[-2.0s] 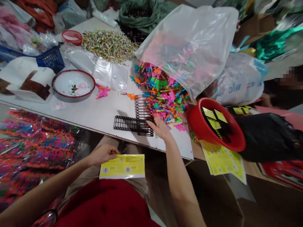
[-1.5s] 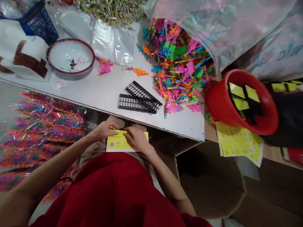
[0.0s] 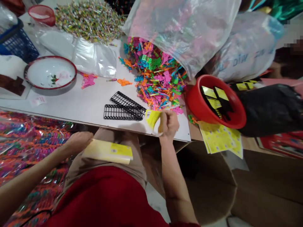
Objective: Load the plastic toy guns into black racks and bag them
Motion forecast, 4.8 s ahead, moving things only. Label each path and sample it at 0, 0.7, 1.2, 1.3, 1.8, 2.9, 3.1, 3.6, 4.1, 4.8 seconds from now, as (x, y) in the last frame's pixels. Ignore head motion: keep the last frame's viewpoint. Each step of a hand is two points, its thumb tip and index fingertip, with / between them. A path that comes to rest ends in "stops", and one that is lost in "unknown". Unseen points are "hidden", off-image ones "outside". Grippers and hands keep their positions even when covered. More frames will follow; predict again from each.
black plastic rack: (128, 105) (129, 103) (129, 104) (129, 104) (127, 106) (131, 97) (136, 97) (145, 109) (245, 112) hidden
yellow sticker sheet: (108, 151) (109, 144) (109, 144) (109, 144) (109, 144) (109, 144) (109, 144) (109, 144) (110, 148) (104, 158)
yellow barcode label: (153, 118) (138, 106) (137, 107) (137, 108) (135, 109) (134, 105) (137, 106) (144, 115) (242, 102) hidden
yellow barcode label: (121, 151) (121, 145) (121, 145) (121, 145) (121, 145) (121, 145) (121, 145) (121, 145) (117, 147) (107, 155)
left hand: (96, 137)/(93, 140) (140, 123)/(142, 112) (140, 121)/(140, 112) (133, 117)/(132, 109) (126, 115)/(126, 104) (126, 106)/(121, 97) (141, 110)/(137, 105) (139, 115)/(143, 115) (104, 143)/(106, 136) (111, 144)/(109, 148)
right hand: (159, 114)/(155, 114) (138, 98)/(136, 99) (136, 99)/(134, 100) (136, 100)/(134, 100) (133, 101)/(131, 100) (138, 92)/(137, 95) (147, 89)/(145, 92) (149, 120)/(143, 120) (157, 120)/(152, 117) (113, 147)/(108, 144)

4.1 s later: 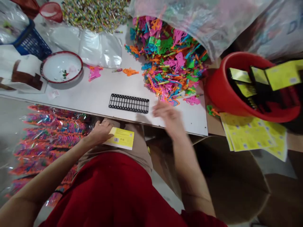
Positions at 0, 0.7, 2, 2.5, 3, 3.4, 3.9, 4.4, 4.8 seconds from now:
black plastic rack: (129, 103) (129, 103) (129, 103) (129, 103) (129, 103) (130, 104) (137, 108) (137, 110) (135, 112)
yellow sticker sheet: (115, 137) (108, 146) hidden hidden hidden hidden hidden hidden hidden
yellow barcode label: (123, 137) (112, 144) hidden hidden (144, 135) (133, 117) (140, 115) (145, 99) (140, 101)
left hand: (110, 134)/(112, 127) (115, 134)/(114, 138) unknown
right hand: (161, 109)/(156, 106) (118, 137)/(113, 134) unknown

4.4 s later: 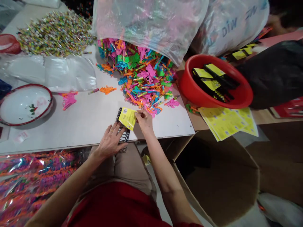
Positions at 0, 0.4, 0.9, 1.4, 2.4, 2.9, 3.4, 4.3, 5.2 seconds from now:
black plastic rack: (123, 129) (121, 132) (121, 131) (121, 132) (113, 145) (113, 138) (120, 130) (126, 126) (123, 133)
pink toy gun: hidden hidden hidden hidden hidden (124, 87) (118, 113) (102, 123) hidden
left hand: (126, 142)/(125, 128) (124, 144)/(123, 133) (126, 137)/(124, 124) (128, 140)/(125, 128) (112, 133)/(106, 121) (105, 130)/(109, 122) (115, 142)/(112, 131) (109, 140)/(110, 134) (101, 119)/(101, 115)
right hand: (136, 113)/(136, 113) (130, 114)/(130, 114) (129, 112)/(130, 114) (129, 113)/(129, 114) (110, 107)/(110, 107) (127, 98)/(124, 97) (126, 115)/(127, 115) (104, 125)/(103, 125) (123, 108)/(119, 105)

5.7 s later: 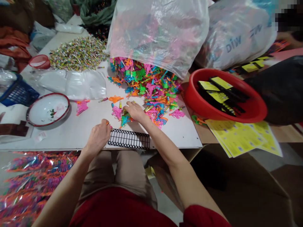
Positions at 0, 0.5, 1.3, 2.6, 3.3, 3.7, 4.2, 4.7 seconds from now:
green toy gun: (125, 119) (119, 121) (114, 137) (105, 137) stops
pink and orange toy gun: hidden hidden (129, 116) (129, 116) (129, 116) (129, 116) (120, 123) (110, 122)
left hand: (108, 124)/(108, 125) (116, 123)/(116, 125) (113, 119)/(113, 121) (113, 124)/(109, 110) (111, 123)/(108, 109) (108, 117)/(104, 106) (110, 117)/(112, 112) (114, 120)/(113, 110)
right hand: (127, 109)/(125, 109) (122, 111)/(123, 112) (111, 144)/(111, 143) (123, 126)/(121, 123) (121, 117)/(119, 116) (132, 121)/(135, 119) (119, 126)/(117, 123) (112, 126)/(110, 124)

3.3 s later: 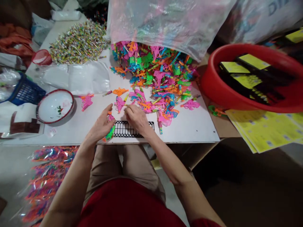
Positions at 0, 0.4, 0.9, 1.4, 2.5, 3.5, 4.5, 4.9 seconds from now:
pink toy gun: (120, 103) (120, 103) (120, 103) (120, 103) (119, 104) (113, 124) hidden hidden
pink and orange toy gun: (135, 109) (135, 109) (126, 118) (116, 117) (113, 121) hidden hidden hidden
pink toy gun: hidden hidden hidden hidden hidden (128, 103) (118, 132) (112, 130)
left hand: (116, 118)/(113, 104) (113, 112)/(108, 100) (115, 112)/(117, 107) (119, 116)/(117, 105) (117, 114)/(115, 105) (113, 112)/(115, 109) stops
right hand: (127, 111)/(124, 110) (139, 115)/(142, 113) (125, 121)/(123, 117) (118, 121)/(116, 119) (123, 94)/(122, 96) (115, 123)/(115, 121) (115, 136)/(115, 135) (114, 136)/(114, 134)

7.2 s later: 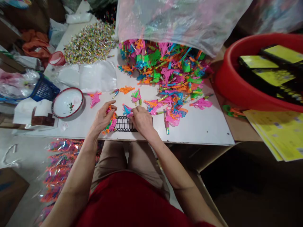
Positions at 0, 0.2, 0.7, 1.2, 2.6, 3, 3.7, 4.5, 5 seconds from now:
blue and pink toy gun: (127, 110) (127, 110) (127, 110) (127, 110) (118, 121) (114, 121) (115, 121) (121, 118) (120, 117)
left hand: (114, 111)/(115, 103) (113, 110)/(115, 103) (113, 110)/(114, 103) (114, 110)/(114, 103) (112, 108)/(115, 102) (116, 112)/(117, 102) (116, 110)/(119, 105) (117, 119)/(119, 116) (115, 119)/(117, 118)
right hand: (128, 117)/(130, 114) (113, 134)/(116, 129) (109, 134)/(114, 129) (115, 133)/(116, 129) (121, 119)/(119, 119) (118, 118)/(118, 117) (111, 133)/(112, 132) stops

